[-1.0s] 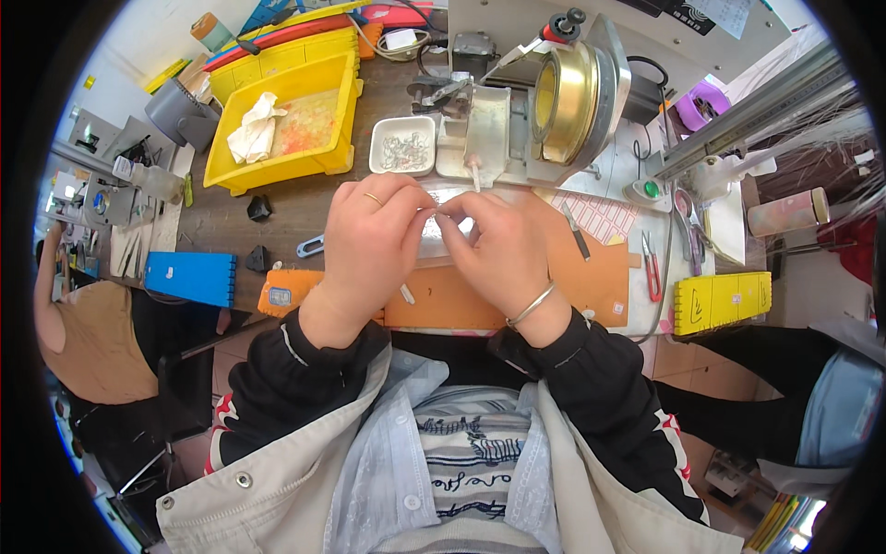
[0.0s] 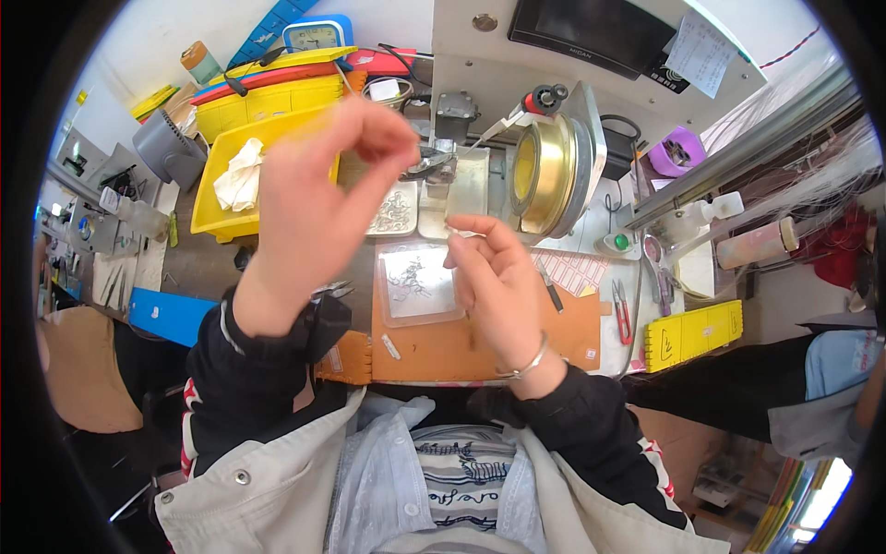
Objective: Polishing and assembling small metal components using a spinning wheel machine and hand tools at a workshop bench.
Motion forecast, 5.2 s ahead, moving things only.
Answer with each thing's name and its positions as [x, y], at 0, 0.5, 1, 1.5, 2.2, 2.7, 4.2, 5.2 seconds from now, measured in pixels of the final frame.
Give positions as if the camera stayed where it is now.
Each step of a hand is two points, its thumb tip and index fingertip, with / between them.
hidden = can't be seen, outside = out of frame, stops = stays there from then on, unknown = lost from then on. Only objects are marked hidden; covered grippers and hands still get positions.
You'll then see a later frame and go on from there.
small thin metal wire component: [453, 231] [466, 162] [485, 151] [463, 242] [464, 198] [464, 170] hidden [447, 209]
left hand: [402, 165]/[404, 146] [427, 138]/[433, 124] [434, 145]/[437, 130] [447, 154]/[447, 140] [454, 161]/[460, 157] [409, 219]/[391, 155] [460, 218]/[464, 206] [372, 156]/[366, 165]
right hand: [447, 247]/[445, 229] [476, 165]/[467, 162] [487, 158]/[490, 157] [461, 248]/[462, 245] [471, 170]/[470, 175] [466, 169]/[470, 176] [401, 256]/[403, 239] [445, 213]/[443, 230]

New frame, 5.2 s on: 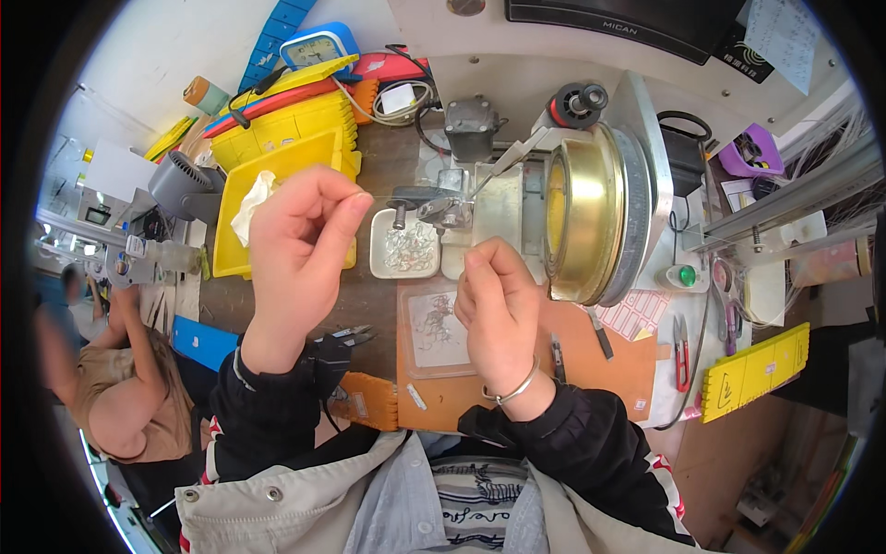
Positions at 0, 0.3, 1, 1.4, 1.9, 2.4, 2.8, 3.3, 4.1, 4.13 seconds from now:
small thin metal wire component: [469, 248] [470, 249] [483, 251] [494, 220] [494, 223] [494, 227] [508, 224] [493, 211] [484, 199] [483, 198]
left hand: [365, 200]/[359, 210] [372, 202]/[368, 211] [400, 220]/[389, 218] [449, 169]/[475, 145] [435, 216]/[456, 198] [441, 174]/[466, 141] [461, 169]/[464, 156] [482, 304]/[482, 295] [437, 217]/[479, 234] [438, 215]/[479, 234]
right hand: [467, 254]/[466, 274] [468, 253]/[469, 276] [489, 251]/[490, 281] [496, 191]/[486, 205] [522, 241]/[495, 242] [492, 223]/[488, 220] [517, 214]/[503, 214] [496, 226]/[493, 212] [493, 198]/[496, 209] [493, 197]/[495, 208]

